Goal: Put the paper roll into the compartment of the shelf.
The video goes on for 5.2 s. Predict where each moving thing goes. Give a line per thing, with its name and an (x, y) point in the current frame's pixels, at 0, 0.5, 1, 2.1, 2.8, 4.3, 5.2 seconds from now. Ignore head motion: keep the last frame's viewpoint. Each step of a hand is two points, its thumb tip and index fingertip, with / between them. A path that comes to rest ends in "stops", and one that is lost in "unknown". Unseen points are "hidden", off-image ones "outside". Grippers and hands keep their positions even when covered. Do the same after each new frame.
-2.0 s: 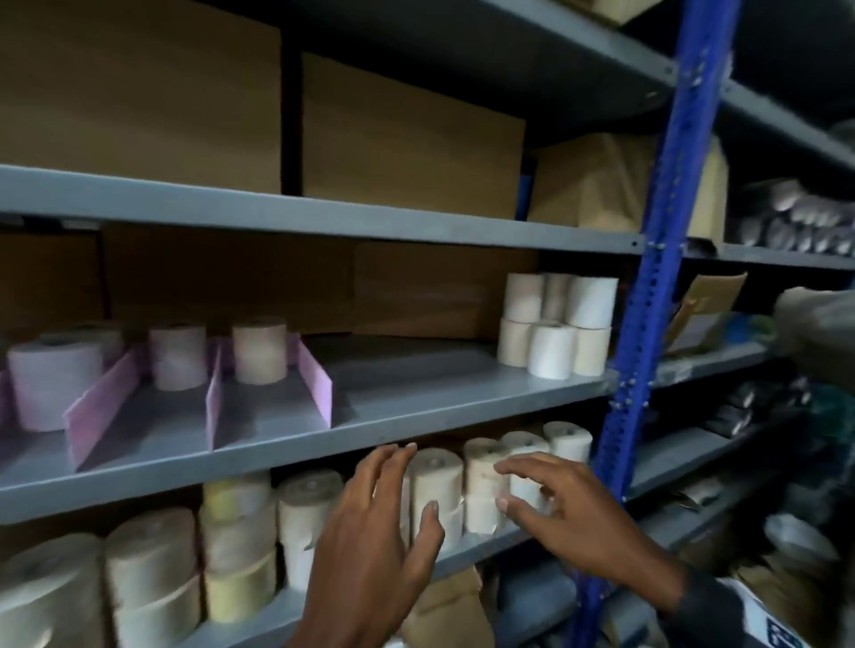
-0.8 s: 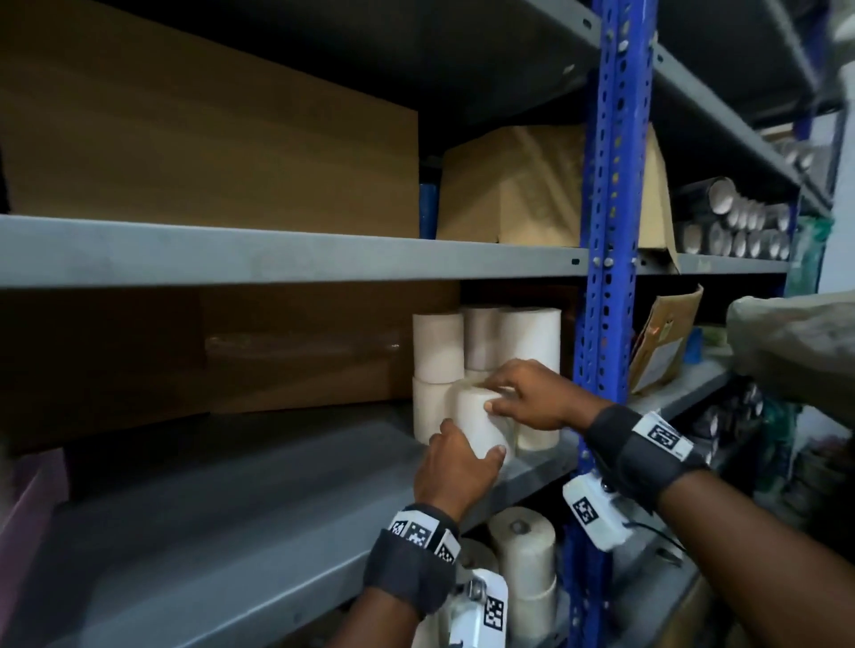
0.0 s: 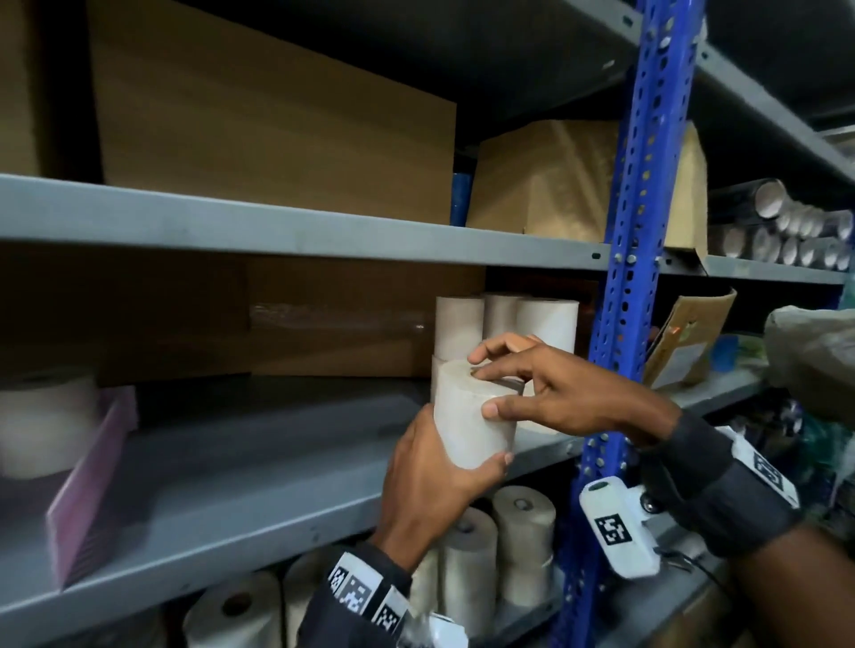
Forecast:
white paper roll: (474, 414) outside hidden outside outside outside outside
left hand: (508, 458)/(460, 410) outside/(304, 611) unknown
right hand: (482, 409)/(466, 380) outside/(297, 590) unknown

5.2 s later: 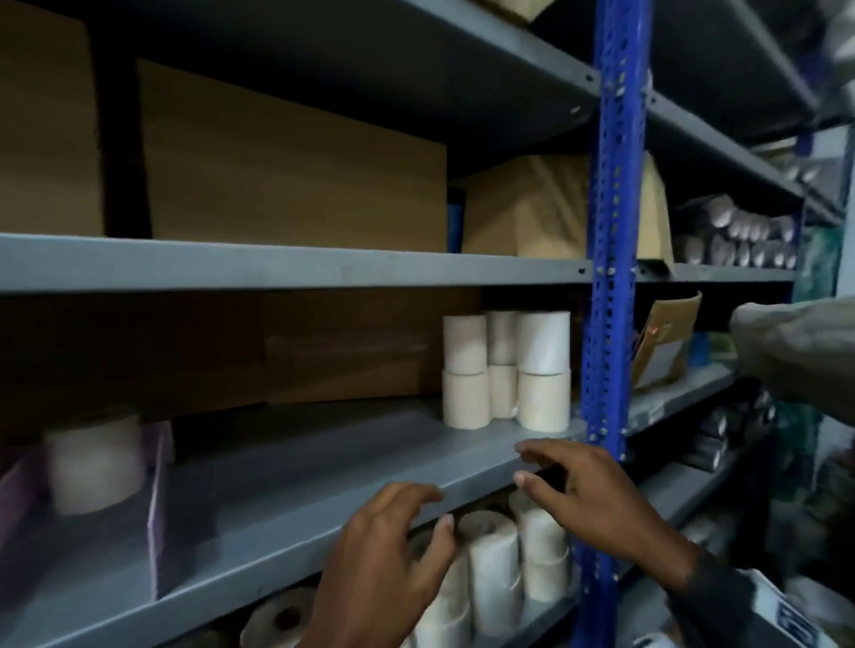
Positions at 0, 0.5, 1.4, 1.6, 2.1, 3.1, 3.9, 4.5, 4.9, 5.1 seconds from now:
white paper roll: (465, 343) (465, 343) (473, 336) (490, 351) (513, 471) outside (27, 583) (88, 503) (88, 486) (93, 483)
left hand: (456, 523)/(453, 501) (467, 384)/(450, 372) (485, 363)/(477, 334) (505, 379)/(494, 348) (567, 535)/(487, 456) outside outside outside/(57, 638) outside/(67, 634) outside/(67, 626)
right hand: (516, 478)/(513, 446) (488, 354)/(492, 331) (471, 333)/(467, 313) (493, 342)/(484, 319) (550, 471)/(506, 423) unknown

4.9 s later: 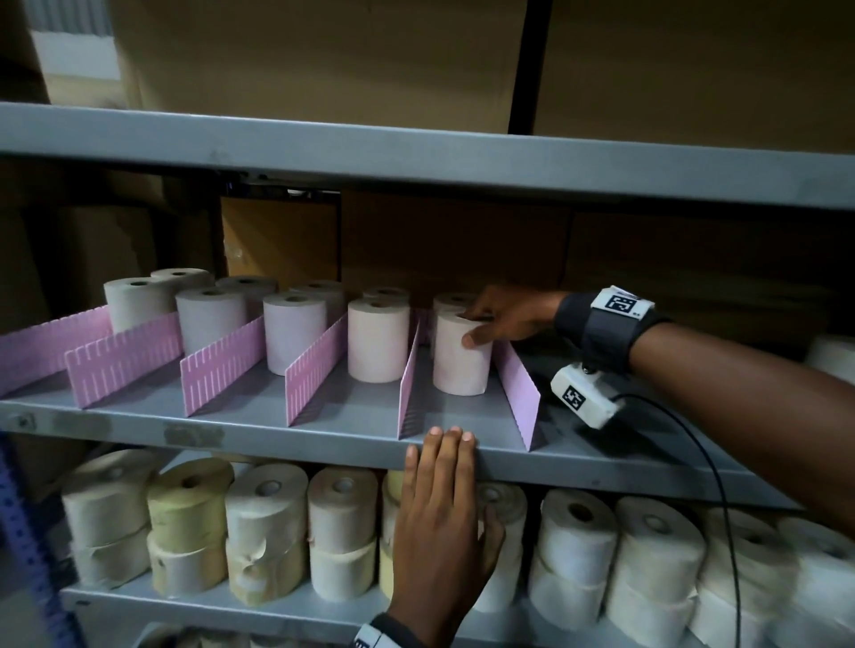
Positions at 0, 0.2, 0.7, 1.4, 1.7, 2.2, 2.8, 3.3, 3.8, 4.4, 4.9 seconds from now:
cream paper roll: (834, 355) (834, 355) (834, 355) (834, 355) (834, 355) outside (851, 378) outside outside hidden hidden
left hand: (489, 530)/(466, 447) (497, 537)/(468, 442) (492, 544)/(470, 432) outside outside outside/(842, 369) (830, 401)/(835, 374) outside outside unknown
right hand: (463, 341)/(483, 342) (461, 339)/(483, 337) (502, 379)/(504, 349) outside outside outside (854, 371)/outside outside outside unknown

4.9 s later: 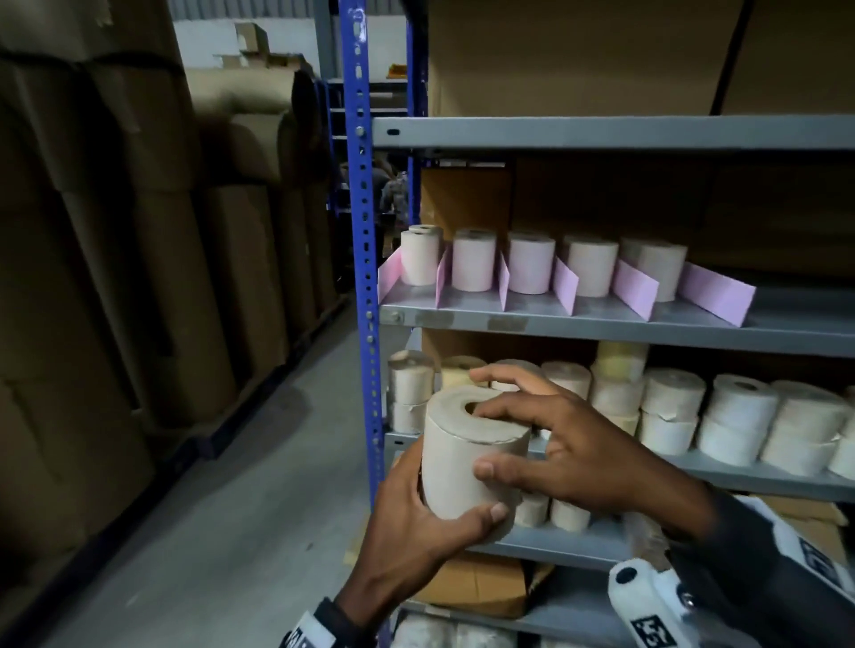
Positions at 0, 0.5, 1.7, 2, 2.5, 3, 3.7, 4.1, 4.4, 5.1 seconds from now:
cream paper roll: (472, 461) (405, 344) (407, 274) (409, 272) stops
left hand: (499, 505)/(468, 430) (418, 368)/(395, 322) (426, 355)/(411, 313) (426, 360)/(412, 321) (423, 358)/(410, 316) (405, 359)/(395, 318) (696, 474)/(702, 457) outside outside outside
right hand: (481, 465)/(461, 415) (401, 336)/(395, 311) (397, 260)/(411, 261) (400, 257)/(409, 245) (401, 258)/(412, 239) (426, 301)/(437, 282) (777, 507)/(795, 490) outside outside outside

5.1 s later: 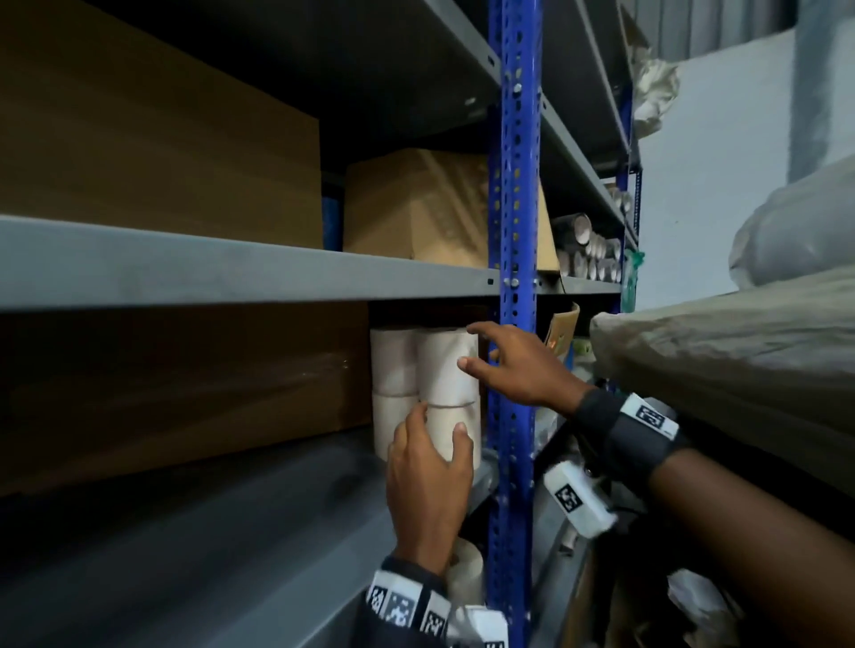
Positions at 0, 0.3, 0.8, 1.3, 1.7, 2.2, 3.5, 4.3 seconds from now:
bright white paper roll: (448, 366) (445, 368) (461, 366) (505, 492) hidden hidden hidden hidden
left hand: (460, 423)/(428, 398) (469, 391)/(427, 374) (493, 393)/(431, 361) (567, 566)/(467, 474) unknown
right hand: (460, 361)/(469, 328) (438, 348)/(443, 332) (456, 354)/(454, 331) (538, 506)/(487, 423) unknown

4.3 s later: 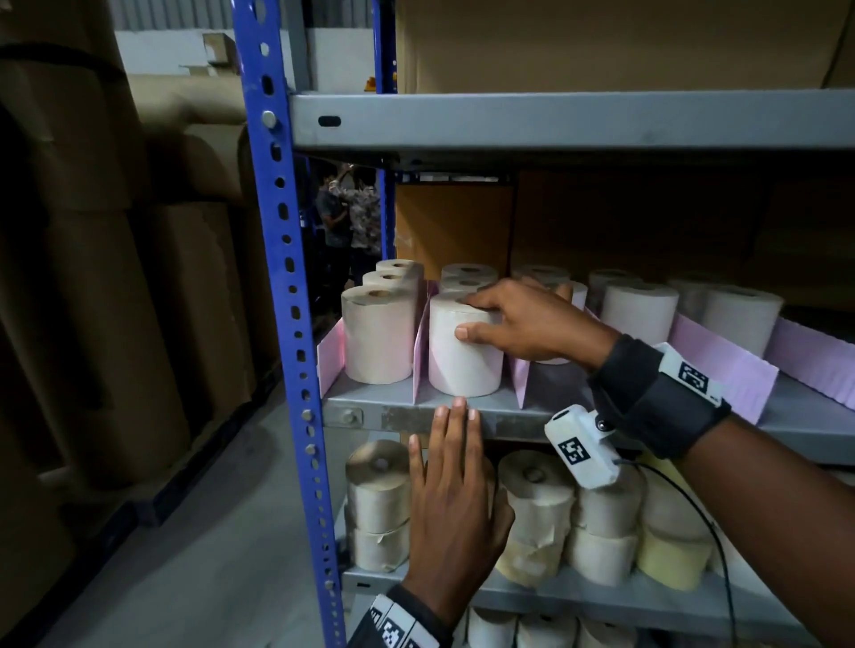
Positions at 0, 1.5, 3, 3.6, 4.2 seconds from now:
left hand: (503, 514)/(471, 426) outside outside outside outside
right hand: (456, 323)/(458, 294) outside outside outside outside

